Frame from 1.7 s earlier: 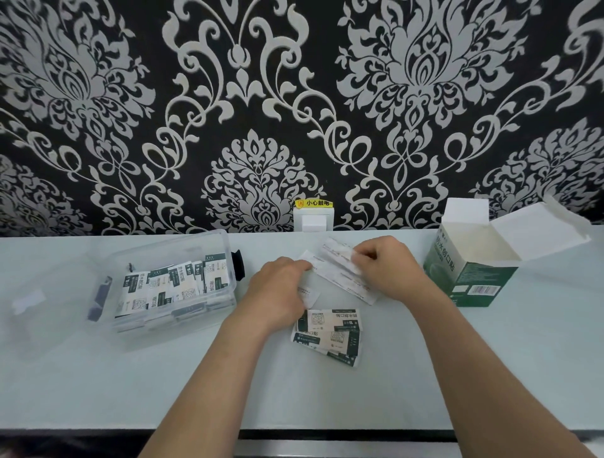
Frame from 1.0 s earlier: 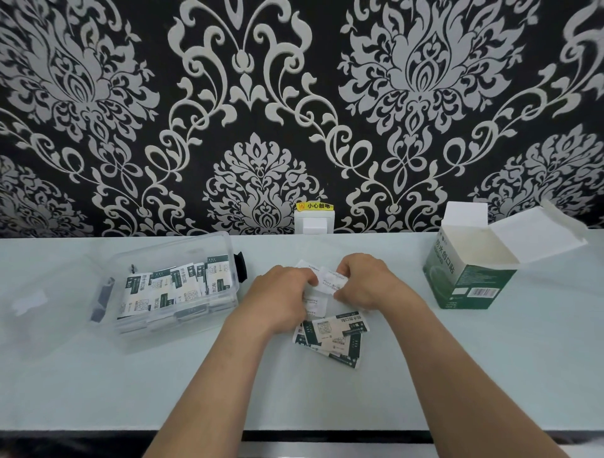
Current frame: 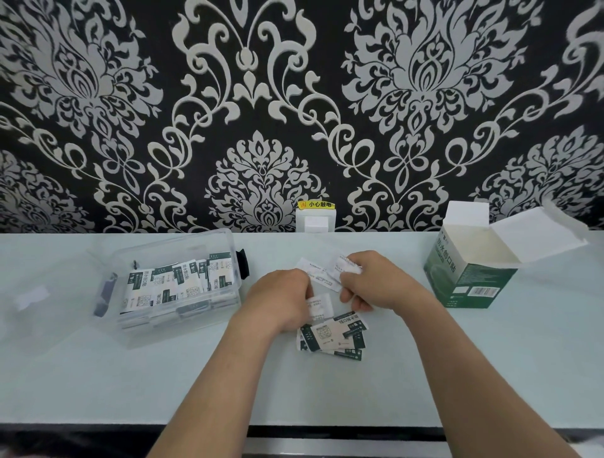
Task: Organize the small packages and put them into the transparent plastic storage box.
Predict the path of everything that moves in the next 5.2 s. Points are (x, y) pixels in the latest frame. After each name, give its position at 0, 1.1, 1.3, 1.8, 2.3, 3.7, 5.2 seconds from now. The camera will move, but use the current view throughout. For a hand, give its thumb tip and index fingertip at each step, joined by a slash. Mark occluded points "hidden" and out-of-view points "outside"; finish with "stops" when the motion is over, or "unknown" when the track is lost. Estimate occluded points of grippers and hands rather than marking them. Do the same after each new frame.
bunch of white bandage packets: (343, 270) (377, 274) (369, 271) (354, 266) (361, 265) (326, 264) (196, 251)
single white bandage packet: (319, 307) (322, 280) (329, 281) (333, 289) (333, 295) hidden hidden
left hand: (305, 308)/(312, 293) (300, 269)/(302, 255) (327, 282)/(307, 256) (323, 290)/(321, 269) (318, 295)/(324, 290) (314, 249)/(323, 258) (188, 254)/(187, 252)
right hand: (349, 275)/(339, 281) (388, 274)/(373, 276) (372, 272)/(361, 270) (366, 265)/(351, 261) (373, 267)/(359, 262) (333, 234)/(332, 244) (225, 232)/(213, 216)

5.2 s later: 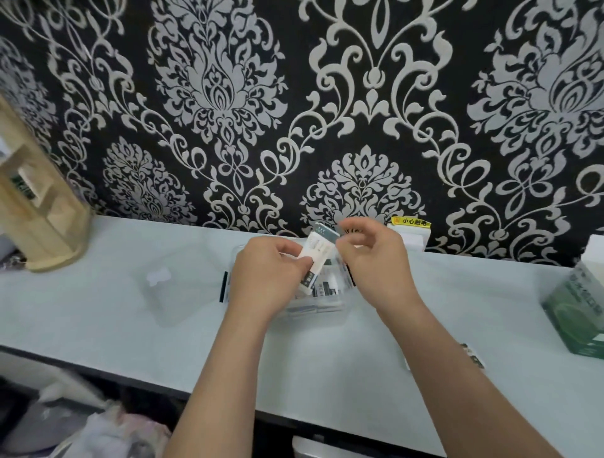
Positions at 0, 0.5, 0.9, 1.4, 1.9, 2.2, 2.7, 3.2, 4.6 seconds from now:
bunch of white bandage packets: (316, 255) (322, 270) (322, 274) (331, 278) hidden hidden hidden hidden hidden
stack of green and white bandage packets: (469, 357) (469, 357) (469, 357) (454, 366) (443, 356) (447, 333) (464, 311) (454, 336) (414, 303)
left hand: (309, 257)/(309, 255) (318, 264)/(306, 257) (301, 271)/(304, 278) (441, 354)/(445, 336) (417, 355)/(421, 343) (420, 324)/(411, 339) (417, 370)/(417, 344) (420, 329)/(432, 313) (391, 275)/(401, 258)
right hand: (343, 241)/(335, 224) (354, 261)/(336, 256) (371, 270)/(355, 270) (450, 382)/(427, 334) (448, 349)/(452, 351) (433, 334)/(427, 326) (464, 307)/(465, 319) (447, 322)/(442, 336) (400, 294)/(389, 306)

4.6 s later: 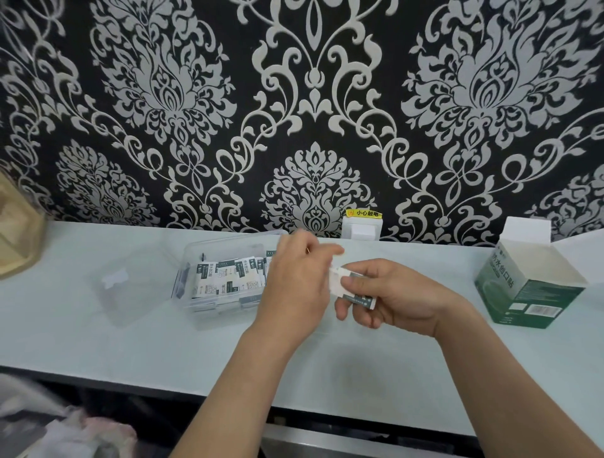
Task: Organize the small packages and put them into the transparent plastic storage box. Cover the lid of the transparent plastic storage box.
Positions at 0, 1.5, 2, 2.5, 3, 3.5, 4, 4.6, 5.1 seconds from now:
stack of green and white bandage packets: (345, 285) (247, 267) (257, 269) (253, 267) (252, 263) (215, 274) (215, 274) hidden hidden
transparent plastic lid with sticker: (133, 283) (133, 283) (133, 283) (133, 283) (133, 283) (131, 279) (125, 275) (346, 194) (243, 225)
left hand: (330, 262)/(340, 246) (248, 256)/(239, 242) (239, 259)/(253, 255) (261, 267)/(241, 296) (268, 255)/(255, 295) (168, 300)/(177, 294) (124, 280)/(140, 258) (312, 244)/(321, 237) (190, 226)/(185, 217)
right hand: (336, 278)/(327, 290) (283, 249)/(275, 243) (243, 296)/(259, 295) (237, 296)/(255, 299) (239, 296)/(252, 294) (220, 291)/(234, 294) (221, 274)/(230, 278) (300, 219)/(299, 221) (301, 226)/(303, 240)

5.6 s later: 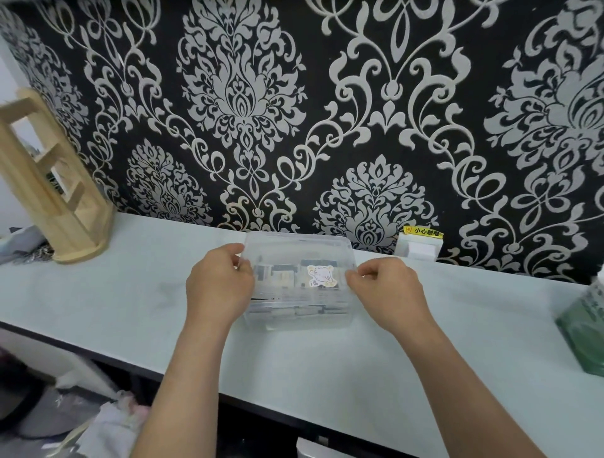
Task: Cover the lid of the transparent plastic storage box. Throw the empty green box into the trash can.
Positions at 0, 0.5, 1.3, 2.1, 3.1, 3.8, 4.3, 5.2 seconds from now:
transparent plastic storage box: (299, 295) (340, 297) (372, 299) (369, 295) (360, 286) stops
transparent plastic lid with sticker: (299, 266) (340, 272) (372, 275) (367, 273) (358, 256) stops
green cardboard box: (585, 330) (585, 330) (585, 330) (585, 330) outside outside (365, 267) outside
left hand: (241, 255)/(238, 241) (290, 268)/(284, 254) (323, 275)/(326, 287) (345, 265)/(324, 247) (502, 308)/(532, 301) (501, 277)/(503, 283) (313, 247)/(322, 233) outside
right hand: (353, 270)/(365, 291) (395, 271)/(399, 285) (418, 278)/(420, 288) (421, 270)/(417, 284) outside (558, 307)/outside (380, 268)/(389, 223) outside/(86, 451)

